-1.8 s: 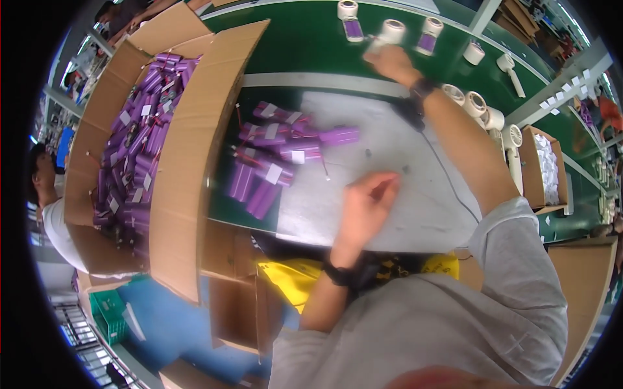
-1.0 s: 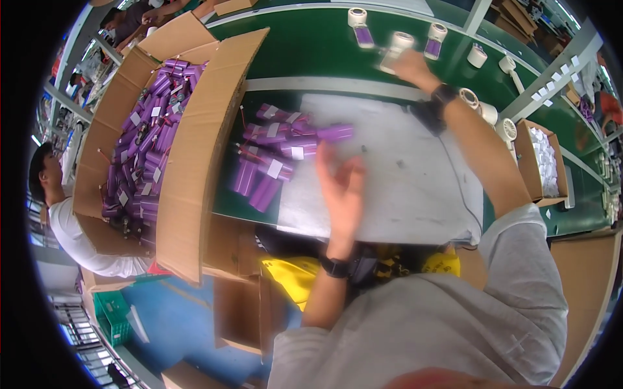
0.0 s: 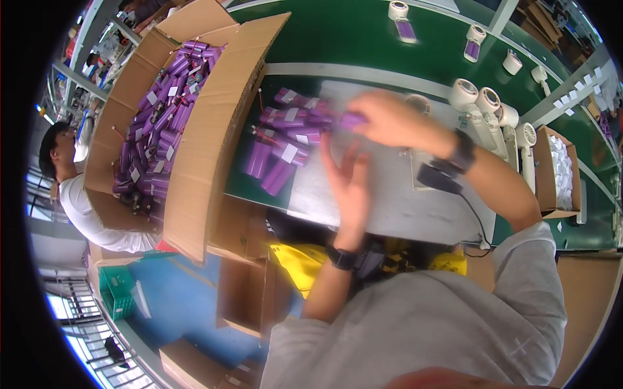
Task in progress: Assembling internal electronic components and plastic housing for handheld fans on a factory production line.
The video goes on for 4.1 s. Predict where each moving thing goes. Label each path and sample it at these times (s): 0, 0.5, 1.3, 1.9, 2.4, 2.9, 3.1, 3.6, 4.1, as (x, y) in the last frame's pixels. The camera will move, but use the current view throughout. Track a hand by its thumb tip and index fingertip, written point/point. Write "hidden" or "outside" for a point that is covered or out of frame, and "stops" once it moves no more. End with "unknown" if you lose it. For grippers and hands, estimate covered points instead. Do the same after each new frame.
white handheld fan housing: (419, 122) (419, 122) (425, 156) (427, 156) (429, 158) (428, 165) stops
purple battery pack: (352, 120) (438, 151) (426, 188) (422, 194) (422, 197) (440, 182) (432, 189) (427, 197) (434, 191)
left hand: (362, 157)/(326, 135) (403, 165)/(397, 143) (391, 196)/(391, 181) (389, 199)/(401, 183) (394, 197)/(406, 183) (388, 197)/(393, 186) (390, 194)/(393, 185) (392, 190)/(394, 187) (394, 198)/(396, 180)
right hand: (362, 129)/(354, 112) (425, 155)/(424, 136) (416, 188)/(416, 174) (415, 195)/(414, 182) (410, 196)/(411, 180) (414, 186)/(420, 178) (411, 193)/(415, 189) (410, 197)/(416, 194) (411, 193)/(411, 187)

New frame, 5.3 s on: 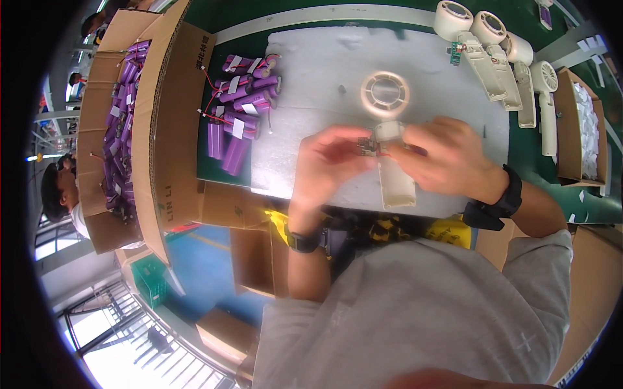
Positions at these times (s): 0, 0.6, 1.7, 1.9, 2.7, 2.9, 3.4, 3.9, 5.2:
white handheld fan housing: (389, 130) (391, 134) (393, 133) (394, 132) (399, 131) (402, 130) (402, 131) (400, 130) (387, 128)
purple battery pack: (417, 150) (419, 151) (421, 155) (423, 153) (424, 138) (433, 135) (436, 149) (434, 147) (425, 145)
left hand: (371, 163)/(369, 132) (371, 169)/(371, 136) (372, 160)/(379, 135) (371, 160)/(380, 140) (384, 158)/(387, 130) (391, 157)/(389, 126) (391, 158)/(394, 129) (388, 151)/(397, 126) (377, 158)/(390, 133)
right hand: (404, 157)/(396, 150) (405, 160)/(393, 154) (394, 157)/(387, 133) (394, 155)/(387, 132) (400, 144)/(395, 126) (410, 139)/(404, 124) (412, 144)/(407, 132) (410, 142)/(409, 130) (445, 148)/(444, 132)

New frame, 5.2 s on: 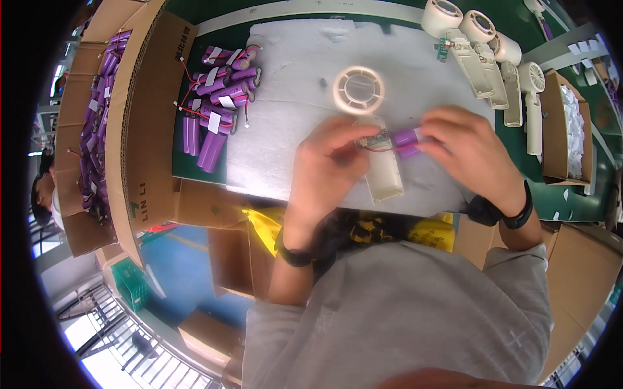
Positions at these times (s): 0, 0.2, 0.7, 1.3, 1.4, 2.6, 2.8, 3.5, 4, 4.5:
white handheld fan housing: (369, 124) (369, 127) (353, 132) (345, 127) (347, 127) (368, 120) (371, 120) (375, 121) (378, 123) (381, 122)
purple battery pack: (409, 142) (406, 144) (392, 145) (384, 139) (390, 139) (418, 179) (418, 179) (404, 175) (391, 174) (392, 171)
left hand: (359, 155)/(372, 129) (359, 158)/(374, 134) (351, 157)/(362, 133) (344, 152)/(353, 127) (345, 152)/(354, 127) (362, 149)/(371, 123) (369, 149)/(374, 123) (372, 147)/(379, 124) (369, 150)/(381, 126) (370, 149)/(383, 127)
right hand: (429, 144)/(429, 129) (430, 158)/(431, 147) (423, 157)/(424, 148) (420, 159)/(420, 147) (421, 152)/(420, 140) (414, 185)/(394, 149) (427, 216)/(391, 145) (412, 211)/(389, 151) (398, 201)/(382, 157) (402, 199)/(391, 168)

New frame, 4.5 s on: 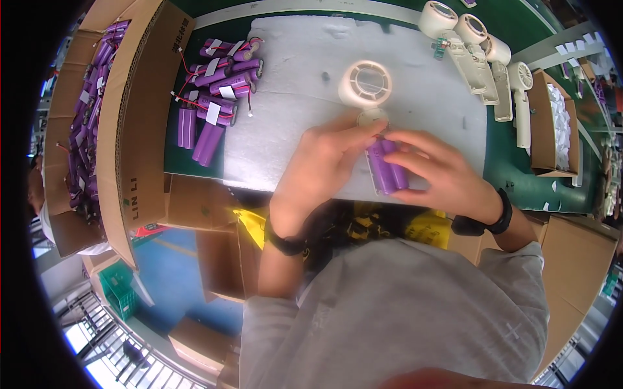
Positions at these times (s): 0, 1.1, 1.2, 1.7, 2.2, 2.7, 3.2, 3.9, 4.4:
white handheld fan housing: (374, 120) (375, 119) (379, 119) (376, 54) outside stops
purple battery pack: (387, 166) (384, 165) (388, 165) (386, 84) outside stops
left hand: (368, 143)/(382, 121) (378, 165)/(382, 123) (379, 163)/(384, 121) (371, 145)/(360, 114) (295, 117)/(262, 102) (274, 128)/(252, 104) (267, 126)/(247, 103) (274, 127)/(251, 106) (277, 125)/(256, 100)
right hand: (400, 192)/(389, 161) (391, 191)/(376, 136) (397, 191)/(378, 142) (396, 112)/(389, 72) (573, 208)/(579, 201) (583, 225)/(589, 222) (577, 246)/(582, 245) (569, 228)/(570, 227) (580, 215)/(580, 212)

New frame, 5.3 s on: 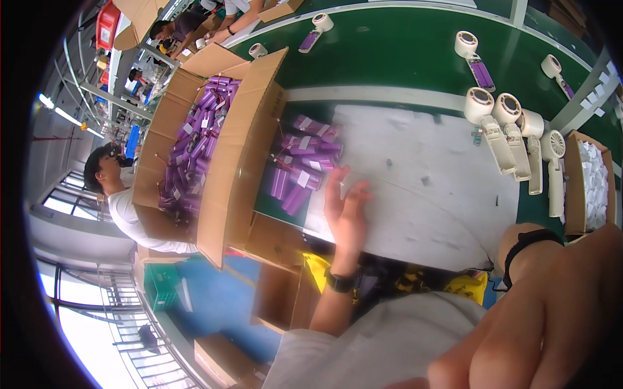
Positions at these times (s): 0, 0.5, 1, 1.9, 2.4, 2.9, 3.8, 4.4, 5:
clear plastic drink bottle: hidden hidden hidden hidden hidden hidden hidden (422, 170) (406, 264)
white bottle cap: hidden hidden hidden hidden hidden hidden hidden (379, 119) (372, 235)

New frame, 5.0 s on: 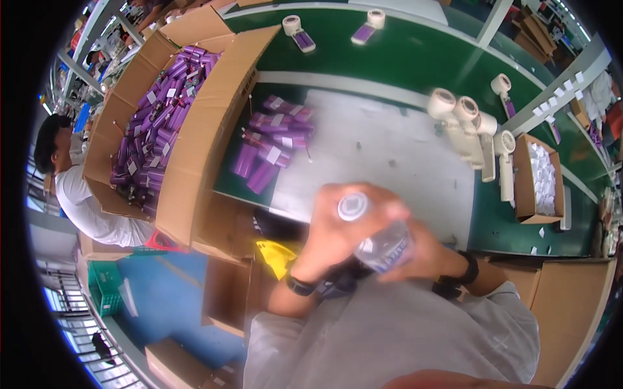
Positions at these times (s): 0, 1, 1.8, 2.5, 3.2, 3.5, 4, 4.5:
clear plastic drink bottle: (380, 238) (383, 214) (392, 221) (431, 270) (535, 240) (542, 239) (479, 235) (444, 237)
white bottle cap: (352, 206) (360, 189) (374, 209) (330, 180) (330, 186) (327, 176) (335, 170) (342, 182)
left hand: (394, 205)/(391, 216) (374, 203)/(371, 184) (387, 212)/(394, 186) (312, 163)/(329, 165) (327, 167)/(336, 170) (325, 165)/(336, 165) (333, 175)/(338, 153) (341, 181)/(343, 162)
right hand: (379, 279)/(378, 215) (374, 263)/(391, 190) (376, 254)/(396, 191) (417, 242)/(433, 202) (557, 201)/(585, 136) (573, 191)/(594, 111) (458, 175)/(528, 154) (414, 211)/(439, 166)

